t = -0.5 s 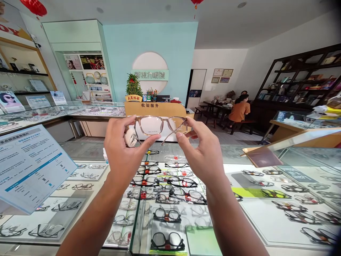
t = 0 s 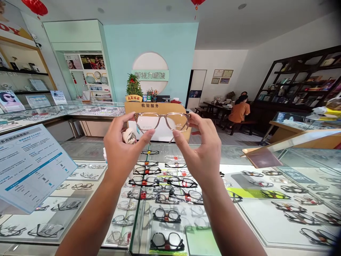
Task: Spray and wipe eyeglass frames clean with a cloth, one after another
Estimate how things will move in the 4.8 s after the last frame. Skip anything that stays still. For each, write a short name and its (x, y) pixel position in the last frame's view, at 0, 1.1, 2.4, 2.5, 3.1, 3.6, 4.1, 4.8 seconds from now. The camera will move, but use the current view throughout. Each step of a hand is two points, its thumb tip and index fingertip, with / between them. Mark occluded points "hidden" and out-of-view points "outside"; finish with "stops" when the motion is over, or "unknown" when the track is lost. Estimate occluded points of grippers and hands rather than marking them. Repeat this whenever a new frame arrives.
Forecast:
translucent brown eyeglasses: (162, 120) (161, 120) (166, 125) (167, 125) (168, 126) (167, 126) (165, 126) (168, 128)
crumpled beige cleaning cloth: (129, 136) (132, 136) (134, 140) (135, 140) (135, 141) (134, 141) (131, 140) (135, 140)
left hand: (153, 129)/(135, 115) (154, 130)/(135, 113) (160, 133)/(136, 114) (160, 135)/(136, 115) (161, 136)/(135, 116) (160, 135)/(134, 115) (159, 136)/(132, 113) (164, 140)/(137, 115)
right hand: (175, 131)/(185, 113) (176, 132)/(187, 112) (201, 123)/(196, 118) (201, 122)/(197, 118) (198, 118)/(193, 115) (197, 118)/(191, 116) (197, 119)/(190, 117) (201, 122)/(194, 121)

